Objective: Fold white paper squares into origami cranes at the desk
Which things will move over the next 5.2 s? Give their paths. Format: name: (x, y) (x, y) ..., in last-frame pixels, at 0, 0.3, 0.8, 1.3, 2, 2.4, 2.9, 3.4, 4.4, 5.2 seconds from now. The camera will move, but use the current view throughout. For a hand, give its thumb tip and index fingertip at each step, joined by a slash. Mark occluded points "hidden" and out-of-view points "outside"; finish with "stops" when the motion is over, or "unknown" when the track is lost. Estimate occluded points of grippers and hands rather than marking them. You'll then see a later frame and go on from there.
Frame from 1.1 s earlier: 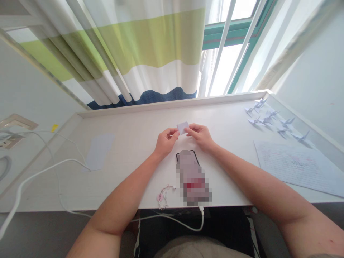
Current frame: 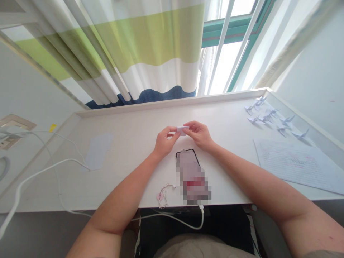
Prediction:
left hand: (181, 132)/(179, 132) (179, 133)/(174, 129) (178, 129)/(173, 128) (180, 132)/(175, 127) (183, 133)/(178, 133) (183, 132)/(179, 131) (183, 132)/(179, 131) (184, 134)/(179, 134) (179, 130)/(179, 130) (172, 128)/(173, 127)

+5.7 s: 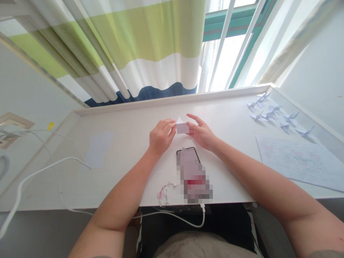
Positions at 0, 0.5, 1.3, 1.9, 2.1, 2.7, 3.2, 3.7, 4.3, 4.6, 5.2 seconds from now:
small folded white origami paper: (182, 127) (186, 130) (180, 134) (177, 139) (177, 140) (180, 132) (180, 131) (180, 132) (183, 135) stops
left hand: (176, 127)/(177, 127) (178, 126)/(175, 119) (181, 131)/(179, 127) (181, 134)/(179, 130) (182, 136)/(180, 132) (182, 137)/(179, 127) (182, 131)/(178, 127) (183, 130)/(178, 130) (187, 133)/(178, 129) (189, 139)/(184, 139) (189, 139)/(183, 141)
right hand: (186, 122)/(186, 115) (187, 125)/(187, 119) (185, 129)/(182, 131) (183, 133)/(182, 136) (183, 135)/(182, 138) (180, 138)/(178, 126) (181, 131)/(182, 129) (181, 132)/(181, 133) (182, 129)/(183, 132) stops

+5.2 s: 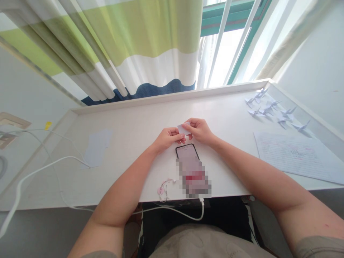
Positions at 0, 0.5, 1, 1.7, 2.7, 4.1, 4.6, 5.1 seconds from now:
left hand: (187, 135)/(182, 138) (182, 132)/(184, 133) (182, 134)/(183, 138) (181, 127)/(179, 129) (183, 129)/(180, 133) (185, 131)/(181, 127) (184, 128)/(183, 133) (184, 128)/(179, 132)
right hand: (181, 124)/(183, 128) (180, 131)/(180, 131) (179, 134)/(179, 134) (179, 132)/(182, 126) (180, 127)/(182, 132) (183, 123)/(182, 124) stops

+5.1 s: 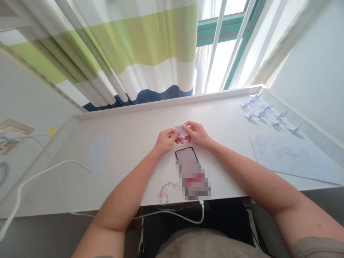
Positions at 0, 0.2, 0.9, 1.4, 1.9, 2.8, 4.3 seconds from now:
right hand: (181, 126)/(183, 132) (180, 126)/(185, 133) (182, 124)/(183, 130) (183, 127)/(183, 125) (180, 129)/(182, 133) (183, 133)/(179, 134) (185, 133)/(182, 133)

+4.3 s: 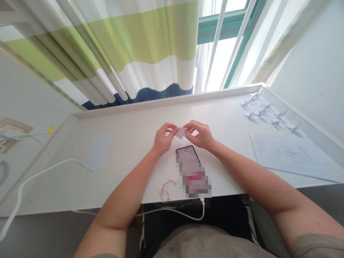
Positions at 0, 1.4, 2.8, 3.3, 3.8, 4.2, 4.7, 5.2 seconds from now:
left hand: (179, 128)/(177, 129) (180, 130)/(176, 132) (182, 131)/(180, 130) (182, 130)/(179, 131) (180, 130)/(180, 131) (182, 131)/(180, 134) (187, 135)/(186, 135) (180, 127)/(178, 134)
right hand: (185, 131)/(183, 131) (183, 129)/(182, 129) (182, 131)/(181, 134) (180, 133)/(181, 134) (182, 129)/(182, 131) (182, 130)/(182, 133) (183, 124)/(186, 129) (183, 127)/(182, 120)

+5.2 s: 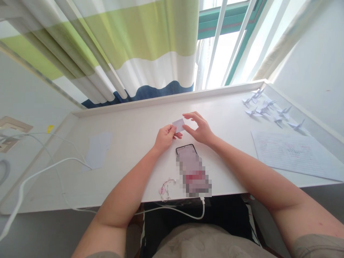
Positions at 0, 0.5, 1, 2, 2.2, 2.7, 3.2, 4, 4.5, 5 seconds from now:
small folded white origami paper: (178, 125) (175, 132) (176, 135) (176, 131) (176, 128) (176, 127) stops
left hand: (180, 125)/(178, 133) (175, 134)/(173, 131) (173, 136)/(177, 135) (170, 128)/(172, 126) (170, 124)/(171, 127) (175, 123)/(178, 126) (179, 130)/(181, 125) (182, 131)/(183, 126) stops
right hand: (183, 126)/(182, 119) (182, 138)/(179, 138) (180, 136)/(179, 138) (180, 129)/(179, 131) (182, 125)/(180, 127) (182, 127)/(179, 130) (183, 126)/(182, 129) (181, 124)/(183, 129) (180, 123)/(182, 122) (180, 126)/(181, 126)

